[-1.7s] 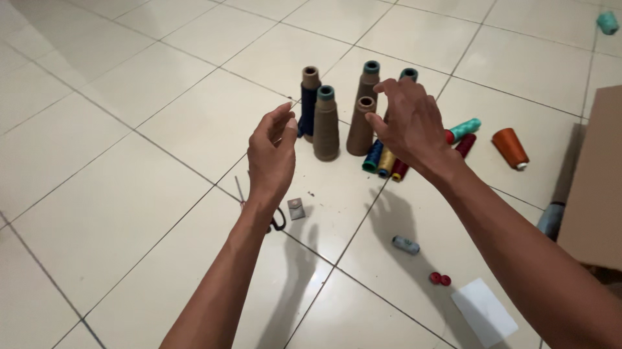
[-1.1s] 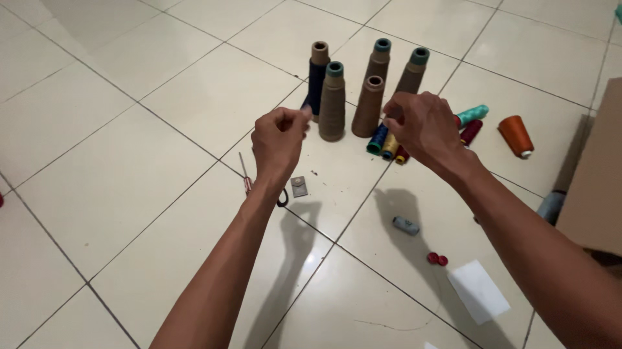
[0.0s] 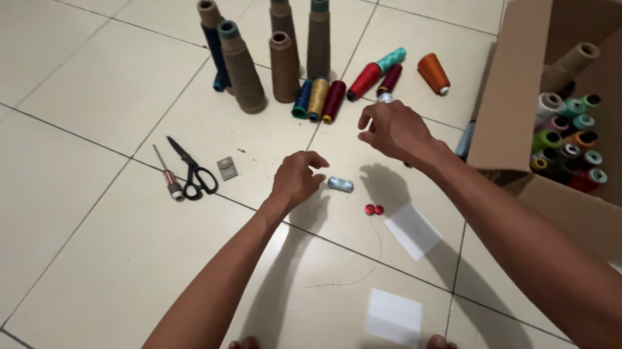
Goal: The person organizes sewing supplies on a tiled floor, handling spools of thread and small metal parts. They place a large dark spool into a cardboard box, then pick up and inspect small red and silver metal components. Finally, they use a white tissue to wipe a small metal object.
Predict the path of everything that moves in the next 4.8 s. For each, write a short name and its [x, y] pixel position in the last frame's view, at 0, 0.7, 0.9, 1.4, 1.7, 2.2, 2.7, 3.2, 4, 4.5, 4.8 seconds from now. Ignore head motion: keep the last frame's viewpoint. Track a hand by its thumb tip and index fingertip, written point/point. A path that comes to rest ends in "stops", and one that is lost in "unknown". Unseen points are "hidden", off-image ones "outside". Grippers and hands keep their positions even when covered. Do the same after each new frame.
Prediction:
small light blue thread spool: [340, 184] [338, 177] [347, 160] [353, 134] [356, 112] [388, 97] [510, 90] [580, 145] [542, 162] hidden hidden
left hand: [321, 178]/[323, 168] [335, 183]/[334, 174] [348, 165]/[348, 159] [344, 125]/[349, 141] [336, 111]/[348, 107] [379, 88]/[388, 102] [470, 87]/[466, 96] [520, 128]/[521, 125] [516, 146]/[521, 137] [486, 129]/[492, 120] [431, 118]/[440, 111]
right hand: [364, 138]/[368, 131] [379, 146]/[383, 139] [380, 145]/[379, 138] [365, 127]/[359, 127] [373, 104]/[368, 111] [402, 91]/[397, 92] [542, 88]/[533, 84] [601, 148]/[604, 139] [556, 166]/[564, 155] [548, 156]/[552, 145] [537, 123]/[541, 120]

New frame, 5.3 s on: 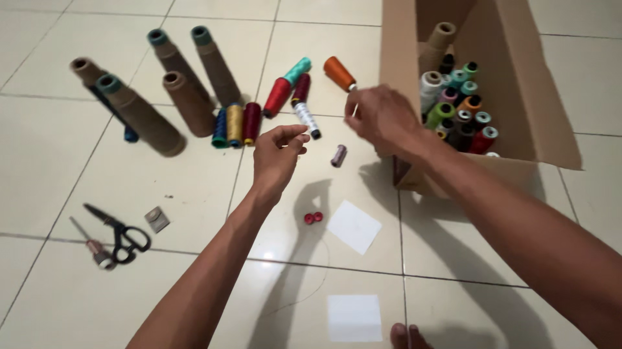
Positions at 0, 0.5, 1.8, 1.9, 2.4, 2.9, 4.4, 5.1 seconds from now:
shiny red button: [318, 216] [318, 216] [260, 183] [257, 185] hidden hidden hidden hidden
needle with thin thread: [323, 282] [323, 282] [323, 282] [323, 282] [311, 262] [297, 226] [200, 165] [25, 58]
left hand: [300, 137]/[305, 128] [263, 166]/[267, 155] [262, 192]/[251, 174] [259, 191]/[254, 180] [267, 209]/[259, 204] [263, 199]/[255, 179] [197, 48]/[202, 48] outside
right hand: [350, 120]/[352, 118] [315, 208]/[313, 194] [258, 180]/[265, 179] [258, 183]/[266, 181] [312, 230]/[307, 215] [286, 194]/[282, 183] [194, 63]/[181, 13] [221, 73]/[214, 90]

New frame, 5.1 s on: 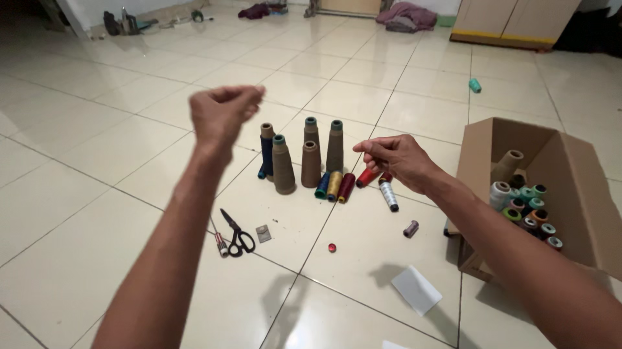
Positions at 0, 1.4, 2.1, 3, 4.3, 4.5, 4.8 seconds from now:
shiny red button: hidden hidden hidden [337, 152] [351, 123] stops
needle with thin thread: [311, 121] [318, 155] [333, 146] hidden hidden hidden hidden
left hand: [259, 92]/[252, 91] [311, 160]/[304, 165] [320, 156]/[328, 155] [334, 142]/[338, 158] [340, 124]/[337, 122] [344, 124]/[342, 113] [351, 126]/[344, 115]
right hand: [367, 143]/[356, 151] [330, 159]/[329, 156] [341, 151]/[342, 157] [379, 133]/[379, 127] [362, 122]/[353, 126] stops

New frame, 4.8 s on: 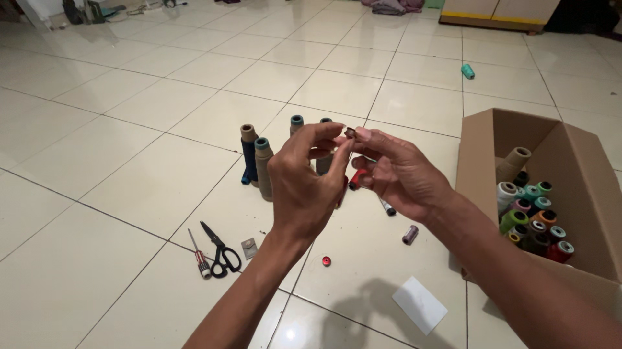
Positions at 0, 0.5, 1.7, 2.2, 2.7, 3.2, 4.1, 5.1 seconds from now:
shiny red button: [350, 133] [350, 130] [342, 128] [365, 146] [351, 133] [334, 134] [342, 138] [353, 131]
needle with thin thread: hidden hidden [351, 137] [359, 133] [355, 131] [347, 145] [346, 159] [354, 150]
left hand: [349, 142]/[340, 128] [352, 144]/[345, 125] [341, 133]/[339, 114] [357, 150]/[342, 116] [342, 136]/[329, 113] [336, 141]/[319, 106] [343, 145]/[323, 115] [351, 139]/[327, 105]
right hand: [364, 130]/[351, 137] [364, 130]/[348, 137] [358, 142]/[361, 140] [366, 127]/[364, 130] [357, 134]/[353, 141] [355, 149]/[357, 148] [352, 159]/[351, 169] [359, 154]/[356, 163]

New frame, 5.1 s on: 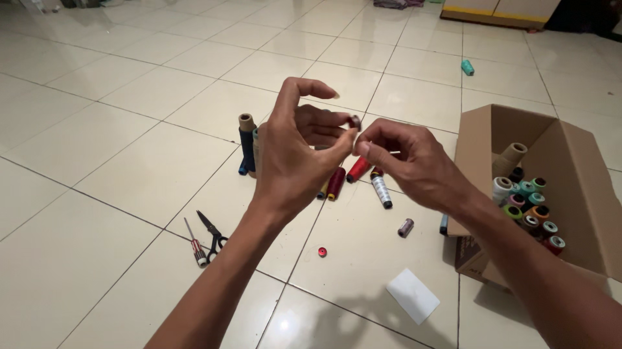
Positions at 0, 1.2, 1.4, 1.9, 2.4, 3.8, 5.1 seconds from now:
shiny red button: [355, 123] [353, 138] [364, 149] [364, 138] [346, 142] [355, 145] [352, 144]
needle with thin thread: [355, 143] [362, 145] [367, 139] [367, 143] [359, 146] [362, 140] [359, 144]
left hand: [352, 132]/[329, 96] [354, 147]/[334, 111] [366, 157]/[347, 119] [364, 147]/[337, 109] [349, 149]/[330, 113] [359, 153]/[344, 113] [355, 149]/[331, 120]
right hand: [360, 148]/[357, 157] [368, 146]/[368, 149] [374, 133]/[376, 137] [368, 148]/[369, 154] [366, 145]/[367, 146] [368, 141]/[371, 141] [364, 151]/[368, 146]

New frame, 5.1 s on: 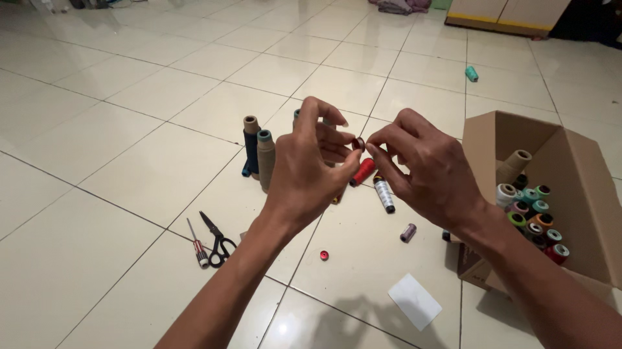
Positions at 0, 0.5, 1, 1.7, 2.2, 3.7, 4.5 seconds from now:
shiny red button: [359, 144] [375, 162] [358, 140] [358, 150] hidden [275, 164] [231, 217]
left hand: [361, 150]/[338, 120] [368, 167]/[350, 133] [348, 140]/[327, 118] [351, 155]/[334, 123] [358, 149]/[336, 125] [268, 164]/[267, 155] [196, 211]/[196, 206]
right hand: [370, 152]/[374, 148] [371, 149]/[373, 146] [370, 153]/[364, 134] [361, 166]/[357, 142] [362, 153]/[362, 131] [281, 164]/[279, 165] [231, 218]/[235, 220]

